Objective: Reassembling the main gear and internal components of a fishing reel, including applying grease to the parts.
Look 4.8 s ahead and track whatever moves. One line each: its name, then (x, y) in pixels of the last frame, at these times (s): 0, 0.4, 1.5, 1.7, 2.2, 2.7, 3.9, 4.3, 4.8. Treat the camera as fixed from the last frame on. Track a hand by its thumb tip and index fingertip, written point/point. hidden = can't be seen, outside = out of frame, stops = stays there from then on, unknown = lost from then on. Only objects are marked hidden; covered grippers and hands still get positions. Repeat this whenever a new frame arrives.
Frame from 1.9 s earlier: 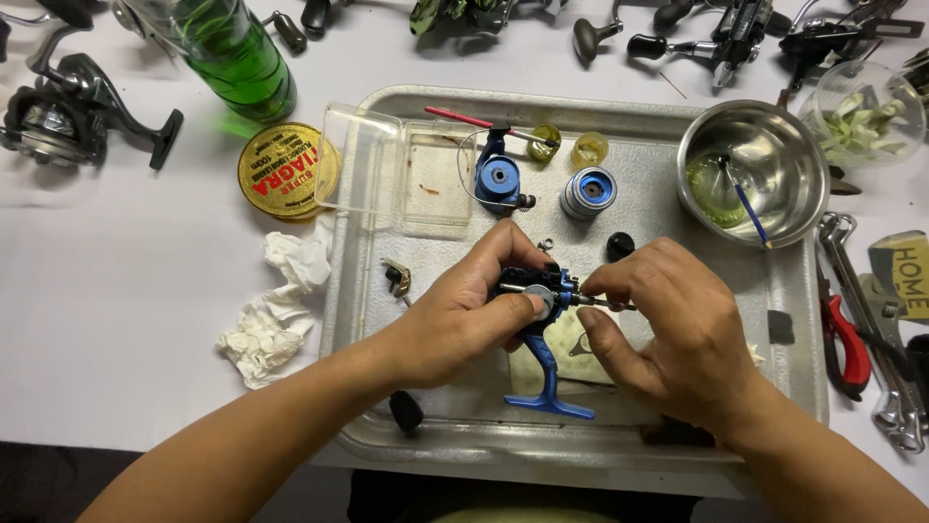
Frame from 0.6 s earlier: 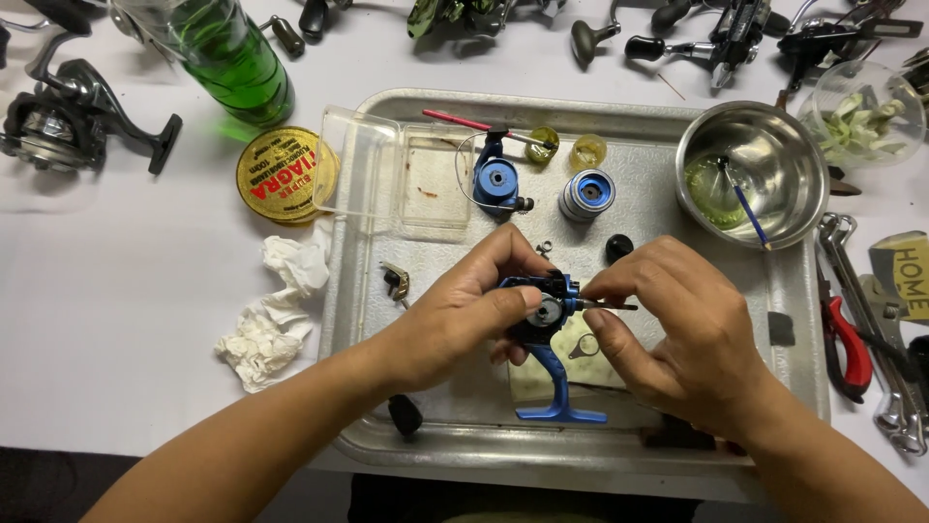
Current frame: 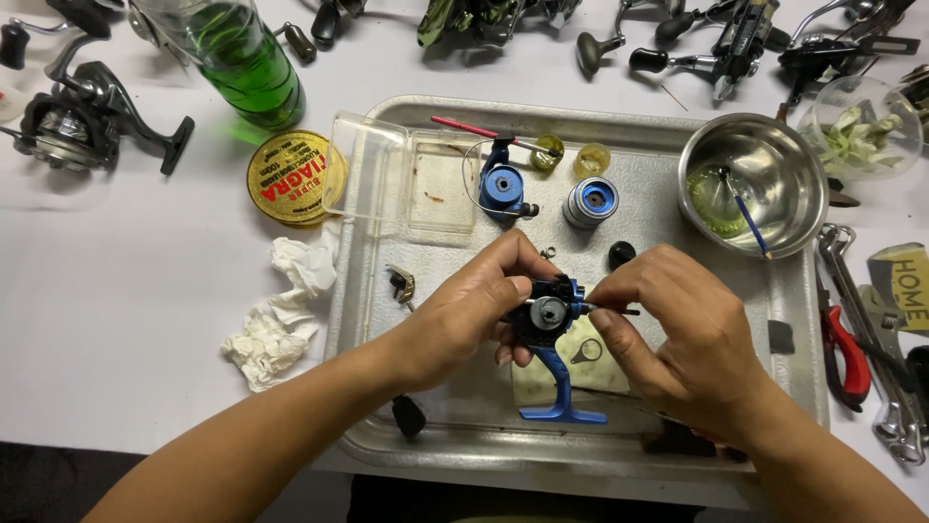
blue fishing reel body with main gear: (547, 311) (548, 313) (575, 292) (571, 289) (558, 277) (552, 282) (548, 292) stops
red-handled grease brush: (488, 134) (488, 134) (488, 134) (488, 134) (488, 134) (488, 134) (746, 12) (678, 85) (574, 125)
left hand: (531, 279)/(550, 288) (529, 278)/(552, 291) (563, 333)/(596, 263) (551, 320)/(587, 267) (542, 279)/(584, 262) (543, 274)/(583, 258) (541, 276)/(578, 275) stops
right hand: (597, 306)/(597, 305) (596, 309)/(598, 309) (628, 301)/(622, 312) (616, 308)/(609, 312) (657, 284)/(645, 297) (543, 145)/(528, 109) (703, 56)/(710, 37) (643, 112)/(655, 89) (563, 142)/(566, 133)

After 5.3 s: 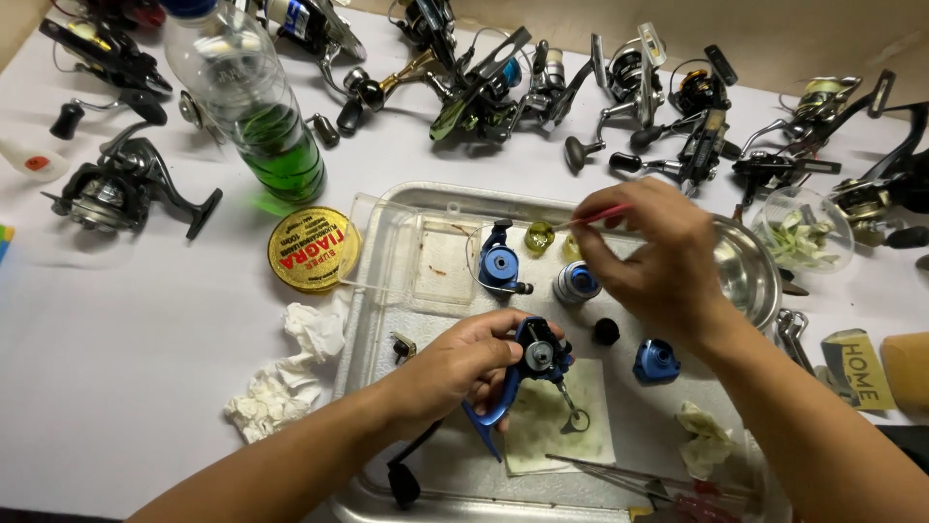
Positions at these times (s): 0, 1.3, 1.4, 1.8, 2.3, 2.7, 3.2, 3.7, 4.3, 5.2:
blue fishing reel body with main gear: (539, 354) (547, 405) (547, 404) (547, 404) (548, 403) (545, 391) (546, 393) (547, 396) (549, 402) (550, 411)
red-handled grease brush: (595, 218) (637, 418) (633, 417) (641, 417) (655, 414) (658, 465) (652, 447) (663, 442) (664, 432) (663, 405)
left hand: (520, 350)/(558, 338) (532, 386)/(549, 389) (532, 387)/(550, 388) (531, 387)/(550, 390) (530, 385)/(550, 388) (523, 378)/(543, 374) (526, 379)/(544, 378) (528, 383)/(545, 380) (528, 391)/(547, 387) (535, 396)/(548, 393)
right hand: (577, 223)/(580, 222) (614, 419)/(618, 420) (608, 416)/(613, 417) (615, 419)/(620, 413) (625, 412)/(633, 410) (613, 445)/(631, 452) (609, 432)/(621, 430) (624, 429)/(634, 431) (623, 417)/(632, 422) (650, 438)/(643, 406)

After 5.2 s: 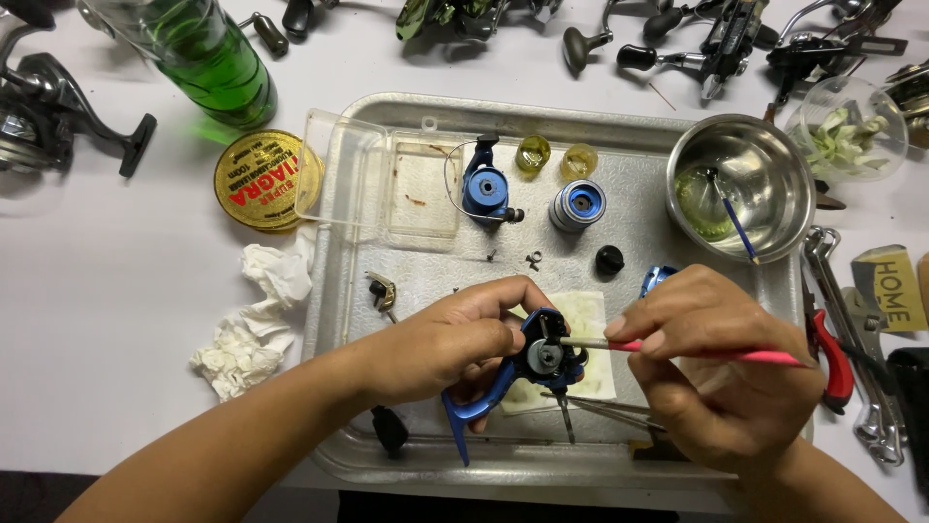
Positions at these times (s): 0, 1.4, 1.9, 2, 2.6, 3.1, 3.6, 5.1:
red-handled grease brush: (674, 350) (676, 330) (647, 373) (655, 376) (667, 381) (699, 385) (684, 365) (661, 422)
right hand: (656, 385)/(649, 349) (634, 335)/(650, 329) (609, 362)/(616, 371) (620, 367)/(627, 372) (633, 375)/(635, 379) (654, 369)/(661, 375) (633, 361)/(646, 358) (609, 410)/(613, 397)

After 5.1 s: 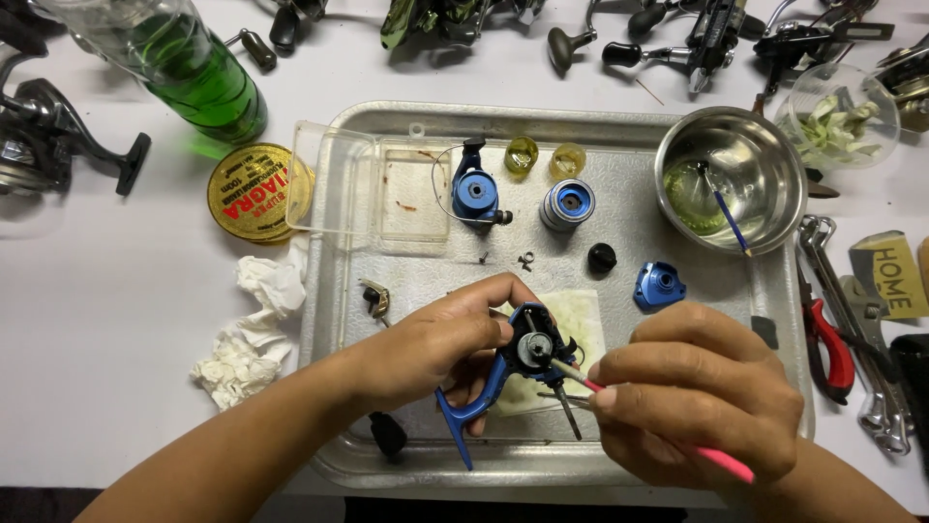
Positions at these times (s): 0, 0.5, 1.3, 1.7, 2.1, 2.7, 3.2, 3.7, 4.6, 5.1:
blue fishing reel body with main gear: (534, 349) (535, 351) (536, 358) (537, 360) (539, 364) (539, 365) (539, 367) (538, 366) (532, 353) (535, 351)
red-handled grease brush: (647, 418) (680, 368) (667, 345) (661, 314) (639, 304) (650, 311) (657, 328) (723, 288) (553, 121) (551, 118)
right hand: (596, 408)/(601, 395) (622, 363)/(642, 363) (618, 348)/(628, 341) (628, 332)/(649, 315) (622, 321)/(636, 298) (632, 327)/(648, 313) (627, 349)/(635, 338) (679, 291)/(711, 279) (531, 131)/(546, 126) (539, 133)/(544, 123)

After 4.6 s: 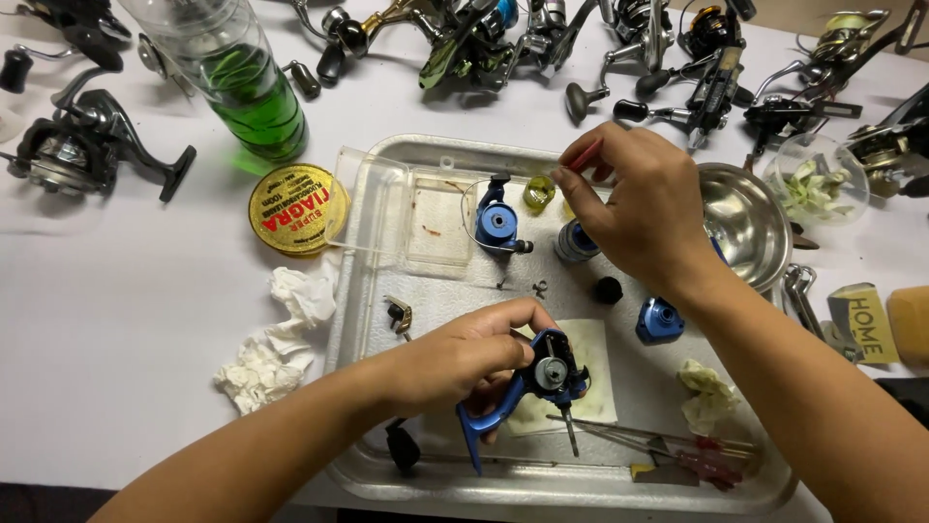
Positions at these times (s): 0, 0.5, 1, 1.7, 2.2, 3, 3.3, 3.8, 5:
red-handled grease brush: (576, 164) (574, 161) (612, 168) (566, 166) (764, 248) (663, 345) (662, 344) (663, 349) (690, 364)
right hand: (556, 172)/(570, 168) (561, 174)/(567, 166) (591, 174)/(599, 168) (553, 176)/(561, 171) (740, 255)/(764, 236) (631, 350)/(642, 340) (633, 350)/(643, 340) (630, 354)/(636, 344) (653, 366)/(658, 358)

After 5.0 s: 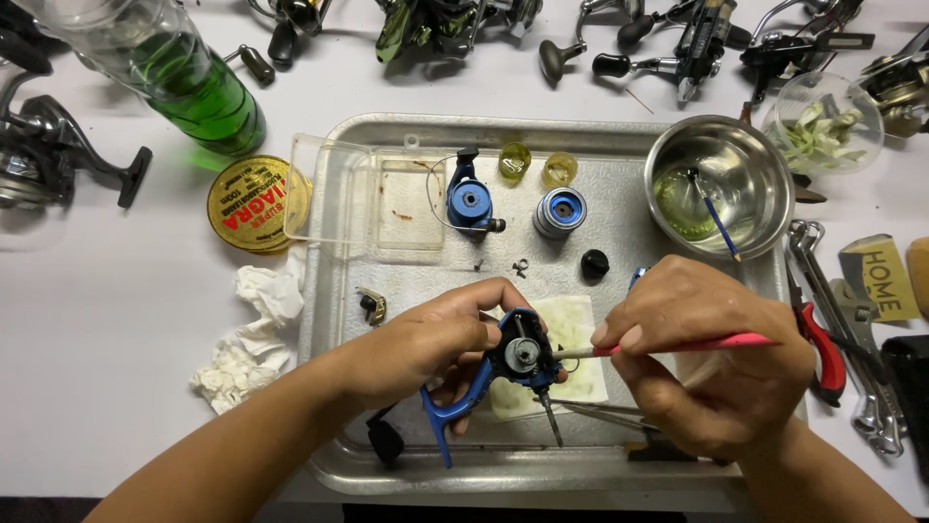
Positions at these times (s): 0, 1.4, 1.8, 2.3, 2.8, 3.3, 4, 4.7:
red-handled grease brush: (662, 347) (658, 395) (585, 427) (585, 421) (590, 418) (662, 382) (643, 354) (645, 323)
left hand: (499, 337)/(517, 338) (497, 331)/(518, 327) (504, 324)/(509, 318) (504, 324)/(511, 318) (506, 327)/(515, 320) (499, 333)/(521, 324) (506, 336)/(521, 334) (502, 342)/(533, 332)
right hand: (624, 350)/(627, 343) (606, 372)/(633, 382) (554, 419)/(565, 405) (543, 407)/(563, 407) (549, 402)/(564, 397) (602, 356)/(638, 367) (593, 339)/(620, 340) (610, 339)/(632, 325)

